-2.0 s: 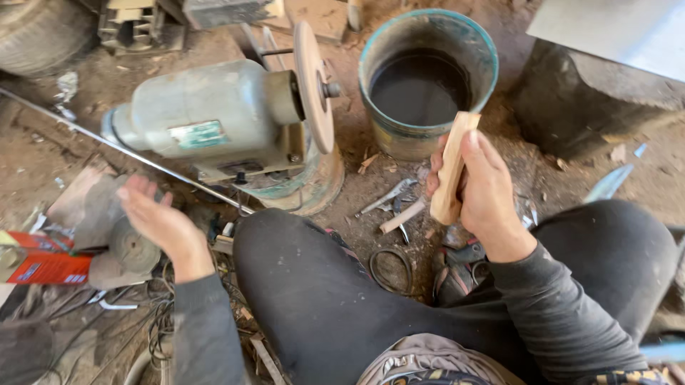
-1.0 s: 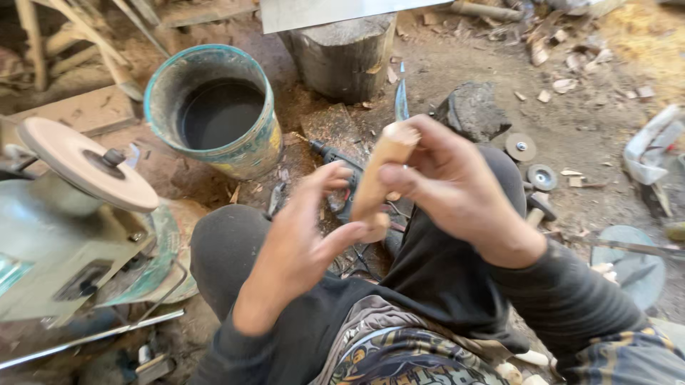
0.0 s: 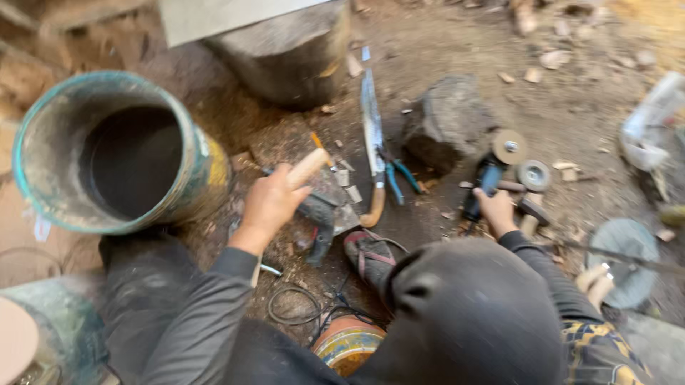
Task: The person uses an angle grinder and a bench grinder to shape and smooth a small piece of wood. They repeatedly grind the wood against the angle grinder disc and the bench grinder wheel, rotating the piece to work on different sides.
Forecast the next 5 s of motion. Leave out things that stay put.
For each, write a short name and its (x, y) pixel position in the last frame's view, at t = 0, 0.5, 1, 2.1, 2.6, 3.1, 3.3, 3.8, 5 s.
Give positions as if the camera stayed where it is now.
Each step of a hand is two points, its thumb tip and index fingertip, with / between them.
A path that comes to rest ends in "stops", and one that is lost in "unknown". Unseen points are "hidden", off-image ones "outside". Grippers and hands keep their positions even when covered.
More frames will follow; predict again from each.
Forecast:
small curved wooden handle piece: (298, 176) (338, 188) (320, 213) (325, 162) (319, 157) stops
blue angle grinder: (490, 176) (515, 193) (429, 201) (424, 204) (371, 170) (354, 160) (356, 161) (354, 161) (348, 157)
dark grey electric drill: (316, 214) (311, 199) (290, 224) (283, 217) stops
left hand: (310, 190)/(293, 177) (343, 198)/(333, 189) (320, 227)/(313, 217) (329, 161)/(324, 163) (320, 155)/(313, 160) stops
right hand: (475, 189)/(489, 196) (509, 194)/(512, 189) (439, 211)/(434, 201) (464, 186)/(428, 207) (397, 160)/(391, 174) (378, 146)/(378, 162) (379, 146)/(379, 162) (377, 145)/(378, 162) (371, 142)/(374, 160)

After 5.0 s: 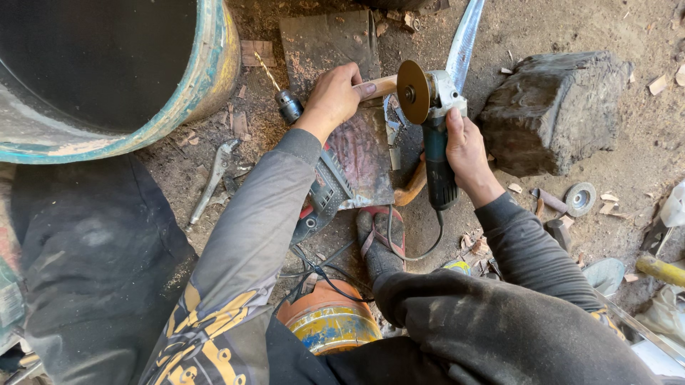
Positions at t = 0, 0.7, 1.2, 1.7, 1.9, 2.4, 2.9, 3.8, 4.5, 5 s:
left hand: (375, 89)/(357, 92) (374, 89)/(357, 89) (366, 90)/(358, 88) (372, 90)/(357, 87) (371, 88)/(359, 84) (354, 92)/(358, 79) (368, 86)/(359, 80) (365, 83)/(360, 75) (354, 91)/(361, 73) (367, 85)/(362, 81)
right hand: (456, 109)/(434, 126) (452, 108)/(433, 127) (449, 108)/(432, 127) (449, 106)/(431, 126) (449, 106)/(431, 124) (449, 102)/(431, 121) (447, 106)/(430, 126) (446, 106)/(429, 124) (445, 97)/(427, 119) (444, 99)/(428, 120)

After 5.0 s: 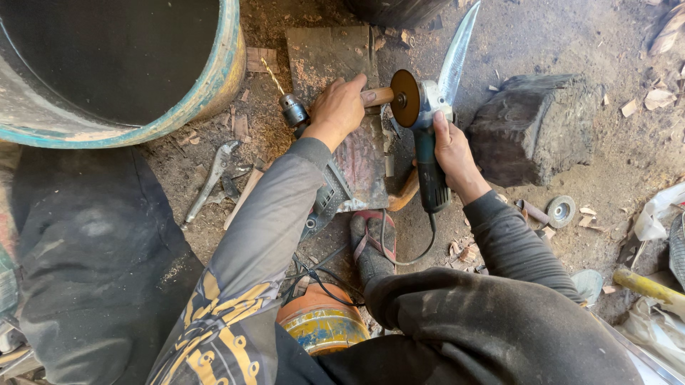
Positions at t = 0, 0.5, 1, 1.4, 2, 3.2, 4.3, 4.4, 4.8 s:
small curved wooden handle piece: (370, 97) (372, 97) (370, 97) (371, 97) (372, 97) (388, 147) outside outside outside
blue angle grinder: (429, 135) (428, 141) (426, 135) (425, 140) (425, 139) (488, 209) (526, 237) (534, 216) hidden
left hand: (367, 98)/(363, 94) (355, 99)/(364, 86) (366, 94)/(364, 81) (370, 92)/(363, 86) (374, 91)/(362, 89) (387, 125)/(405, 124) outside outside outside
right hand: (441, 114)/(424, 134) (439, 119)/(425, 138) (438, 114)/(422, 130) (436, 119)/(423, 138) (436, 117)/(422, 136) (520, 217)/(474, 205) (499, 241)/(490, 238) (502, 246)/(507, 244) (575, 261)/(585, 252)

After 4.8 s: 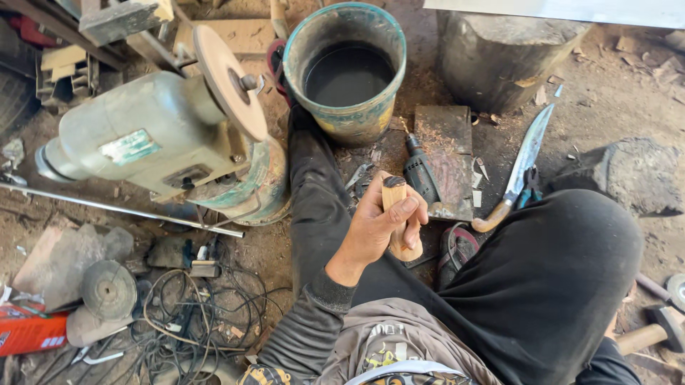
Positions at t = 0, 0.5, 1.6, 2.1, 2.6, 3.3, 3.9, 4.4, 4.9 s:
small curved wooden handle piece: (399, 217) (381, 199) (290, 114) (292, 113) (296, 101) (281, 98) (280, 103) (277, 106) (276, 108)
left hand: (408, 199)/(402, 198) (373, 181)/(380, 169) (279, 100)/(298, 89) (286, 97)/(297, 88) (309, 144)/(319, 150) (177, 183)/(184, 192) (286, 99)/(305, 93) (271, 86)/(294, 72) (269, 87)/(290, 72)
right hand: (630, 264)/(645, 264) (490, 189)/(493, 160) (289, 102)/(291, 109) (294, 95)/(296, 108) (294, 85)/(299, 97) (277, 83)/(285, 95) (278, 83)/(284, 95) (278, 89)/(285, 99) (273, 88)/(282, 100)

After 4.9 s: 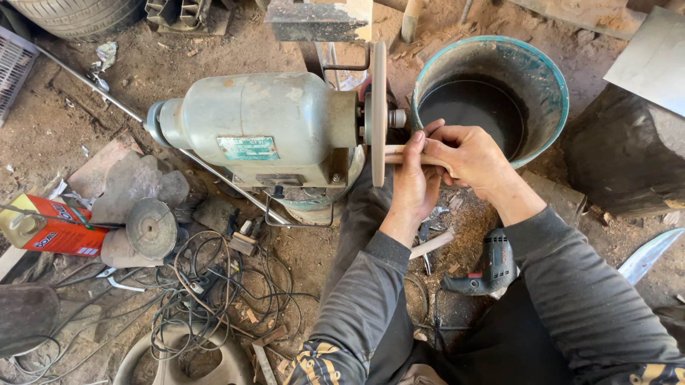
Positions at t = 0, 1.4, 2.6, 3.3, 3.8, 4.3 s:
small curved wooden handle piece: (412, 156) (456, 173) (376, 202) (367, 207) (364, 202) (358, 200)
left hand: (417, 133)/(444, 125) (439, 173)/(435, 169) (369, 222)/(371, 230) (350, 219)/(358, 227) (340, 209)/(351, 221) (331, 200)/(345, 215)
right hand: (424, 140)/(423, 153) (502, 165)/(482, 157) (400, 166)/(391, 160) (395, 176)/(391, 175) (395, 178)/(396, 176) (391, 182)/(397, 182)

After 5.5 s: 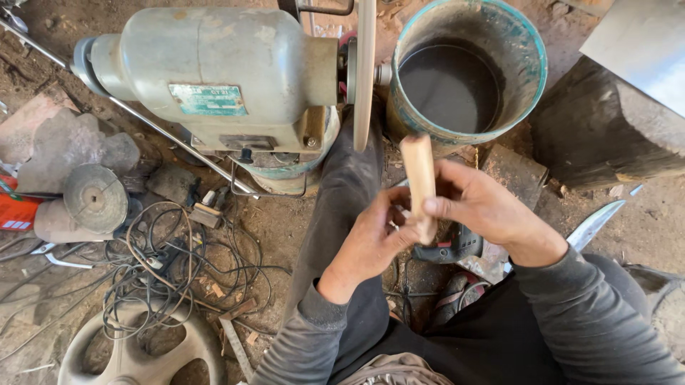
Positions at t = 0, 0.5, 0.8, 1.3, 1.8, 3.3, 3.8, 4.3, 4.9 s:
small curved wooden handle piece: (421, 187) (406, 130) (401, 121) (400, 117) (397, 118) (390, 113) (391, 114) (390, 111) (384, 116)
left hand: (420, 227)/(410, 190) (400, 171)/(396, 166) (394, 158)/(388, 154) (387, 155)/(386, 157) (383, 154)/(384, 161) (374, 149)/(383, 151) (376, 150)/(386, 154) (374, 145)/(387, 151) (368, 147)/(381, 148)
right hand: (426, 203)/(412, 177) (415, 112)/(428, 68) (414, 103)/(418, 71) (413, 95)/(417, 65) (409, 97)/(412, 71) (398, 95)/(399, 94) (404, 91)/(407, 67) (400, 84)/(404, 60) (394, 87)/(397, 66)

